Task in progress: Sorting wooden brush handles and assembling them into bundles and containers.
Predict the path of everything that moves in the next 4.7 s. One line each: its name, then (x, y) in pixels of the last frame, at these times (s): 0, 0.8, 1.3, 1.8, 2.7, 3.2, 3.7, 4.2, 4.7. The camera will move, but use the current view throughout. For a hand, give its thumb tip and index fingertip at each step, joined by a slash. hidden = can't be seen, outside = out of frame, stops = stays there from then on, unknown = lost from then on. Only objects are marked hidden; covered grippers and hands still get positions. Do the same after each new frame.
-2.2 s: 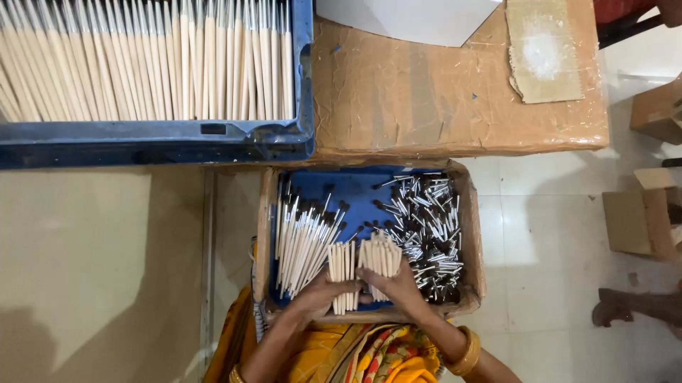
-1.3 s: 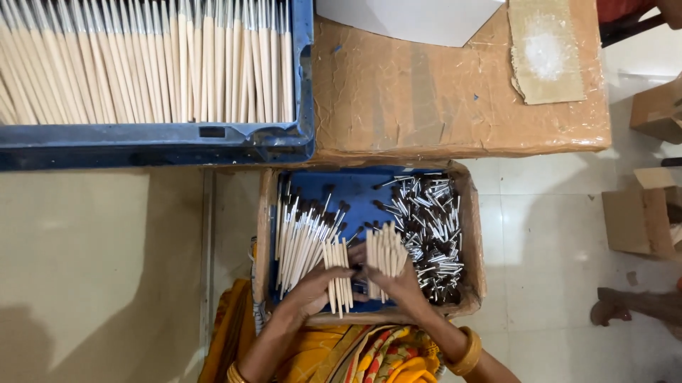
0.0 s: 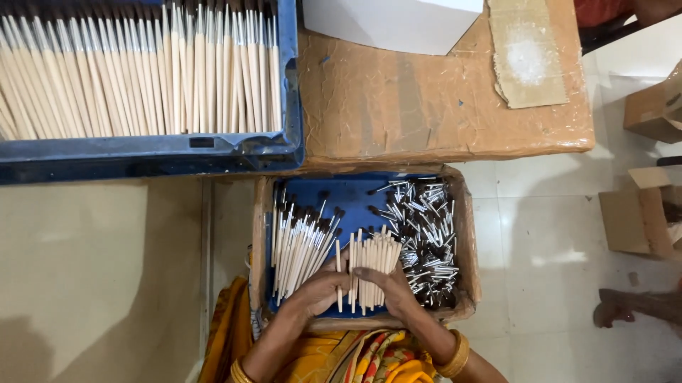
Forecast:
bundle of wooden brush handles: (373, 266) (476, 201) (477, 76) (465, 89) (568, 165) (533, 118) (535, 121) (538, 117) (550, 19)
white cardboard box: (389, 21) (389, 21) (389, 21) (389, 21) (389, 21) (417, 10) outside (432, 16) outside
left hand: (352, 283)/(354, 251) (425, 170)/(448, 147) (521, 106)/outside (514, 102)/outside (539, 101)/(514, 31) (517, 56)/(511, 16) (438, 80)/outside (430, 54)/outside outside
right hand: (358, 275)/(366, 253) (433, 196)/(446, 167) (428, 119)/(440, 78) (422, 119)/(446, 71) (509, 200)/(526, 191) (507, 97)/(520, 102) (506, 101)/(522, 106) (523, 86)/(536, 94) outside

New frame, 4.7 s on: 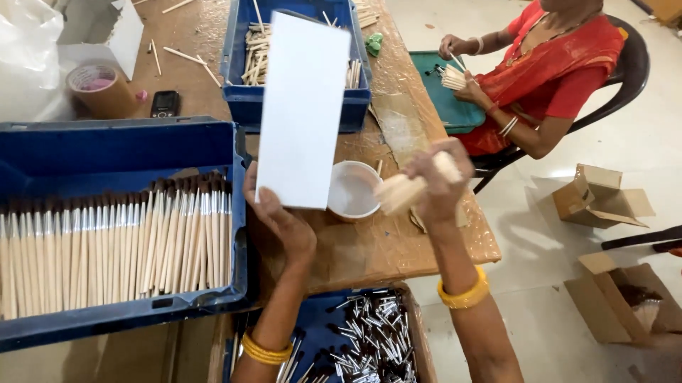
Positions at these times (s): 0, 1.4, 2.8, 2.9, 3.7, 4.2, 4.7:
bundle of wooden brush handles: (413, 184) (454, 176) (460, 184) (459, 184) stops
white cardboard box: (302, 112) (331, 160) (320, 172) stops
single wooden brush handle: (379, 168) (379, 168) (414, 167) (414, 170) (408, 212) (374, 217) (375, 237)
left hand: (264, 190)/(257, 165) (314, 221)/(283, 195) (406, 169)/(405, 176) (409, 176)/(406, 189) (399, 194)/(420, 187) (411, 208)/(414, 201) (405, 224)/(409, 201)
right hand: (420, 154)/(430, 156) (452, 154)/(462, 154) (446, 166)/(460, 167) (444, 167)/(458, 168) stops

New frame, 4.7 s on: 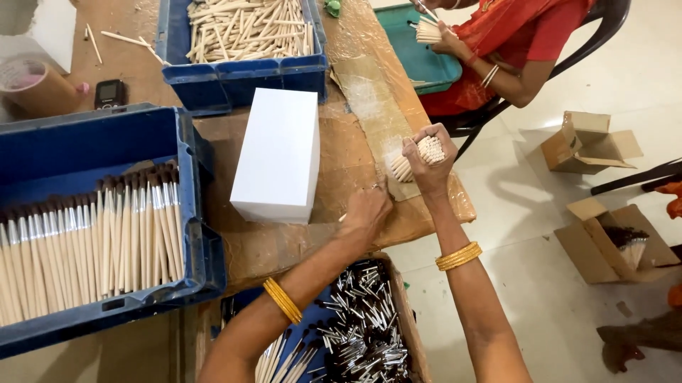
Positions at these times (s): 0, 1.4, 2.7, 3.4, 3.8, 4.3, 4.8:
bundle of wooden brush handles: (420, 156) (421, 152) (449, 154) (368, 299) (296, 362) (305, 374) (302, 357)
left hand: (378, 199)/(380, 174) (386, 161)/(388, 159) (399, 223)/(396, 204) (319, 329)/(344, 339) (306, 367)/(319, 361) outside/(300, 364) (315, 377)/(313, 350)
right hand: (406, 139)/(419, 139) (405, 135)/(415, 126) (485, 130)/(479, 135) (365, 316)/(368, 305) outside (347, 285)/(338, 273) (338, 304)/(336, 303)

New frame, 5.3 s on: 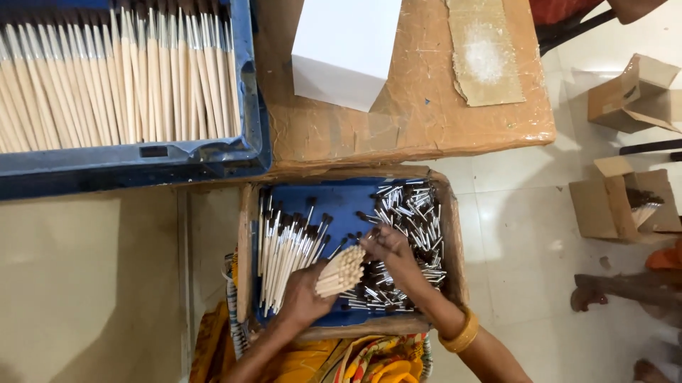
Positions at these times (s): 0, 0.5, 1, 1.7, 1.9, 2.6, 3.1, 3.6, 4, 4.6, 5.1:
bundle of wooden brush handles: (339, 272) (301, 266) (323, 272) (327, 265) (323, 272) (339, 276) (301, 264) (321, 276) (301, 282) (307, 257) (318, 258)
left hand: (340, 285)/(337, 268) (318, 285)/(311, 271) (334, 290)/(322, 259) (340, 281)/(337, 263) (326, 280)/(323, 262) (327, 291)/(326, 269) (325, 276)/(323, 264) (333, 287)/(330, 266) (311, 305)/(309, 280) (327, 272)/(329, 264) (341, 276)/(339, 265)
right hand: (362, 243)/(361, 244) (367, 223)/(364, 214) (365, 235)/(363, 233) (362, 238)/(361, 240) (355, 240)/(357, 237) (369, 238)/(363, 226) (365, 225)/(362, 227) (363, 246)/(361, 247) (379, 228)/(378, 216) (371, 225)/(368, 226) (368, 239)/(367, 243)

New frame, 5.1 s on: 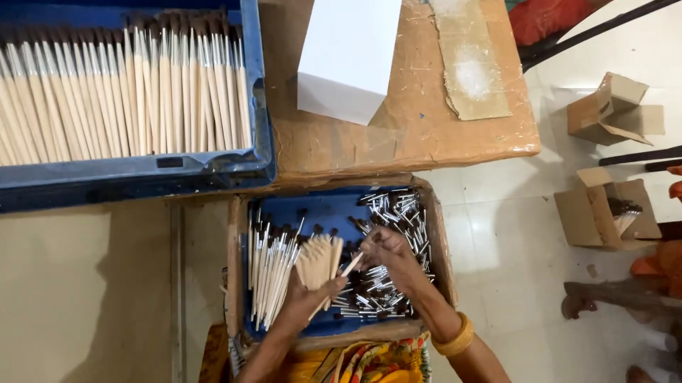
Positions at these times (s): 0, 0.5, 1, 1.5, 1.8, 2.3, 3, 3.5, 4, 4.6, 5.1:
bundle of wooden brush handles: (318, 266) (300, 289) (311, 276) (319, 276) (306, 276) (307, 272) (306, 265) (292, 289) (297, 277) (307, 295) (301, 278)
left hand: (341, 283)/(338, 273) (314, 305)/(308, 286) (332, 285)/(321, 265) (332, 290)/(325, 275) (316, 289)/(307, 269) (324, 281)/(318, 269) (332, 277)/(327, 269) (308, 303)/(302, 288) (322, 283)/(320, 274) (312, 308)/(308, 288) (320, 287)/(305, 274)
right hand: (366, 247)/(364, 250) (362, 237)/(359, 228) (362, 233)/(356, 236) (354, 247)/(351, 254) (379, 210)/(373, 197) (376, 220)/(368, 207) (355, 238)/(356, 236) (348, 212)/(348, 204) (349, 241)/(346, 243) (349, 242)/(357, 235) (362, 225)/(362, 216)

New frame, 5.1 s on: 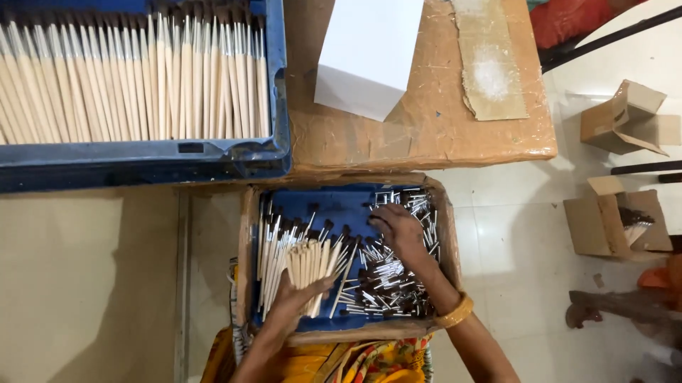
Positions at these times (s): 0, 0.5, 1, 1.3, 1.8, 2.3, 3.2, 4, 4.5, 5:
bundle of wooden brush handles: (310, 271) (320, 265) (303, 285) (297, 273) (314, 274) (300, 285) (319, 278) (302, 274) (316, 269) (307, 284)
brush head with metal ferrule: hidden hidden hidden hidden hidden hidden hidden (360, 219) (369, 242) hidden
left hand: (329, 281)/(314, 267) (344, 273)/(342, 271) (318, 296)/(310, 283) (321, 278)/(314, 268) (336, 280)/(332, 271) (315, 297)/(310, 283) (333, 289)/(329, 274) (326, 278)/(314, 268) (340, 275)/(341, 272) (313, 295)/(310, 278)
right hand: (373, 221)/(374, 212) (372, 237)/(371, 241) (353, 220)/(356, 207) (350, 229)/(349, 230) (356, 250)/(358, 251) (360, 234)/(360, 214) (359, 242)/(356, 247) (366, 214)/(367, 207) (368, 235)/(368, 240) (351, 229)/(359, 222)

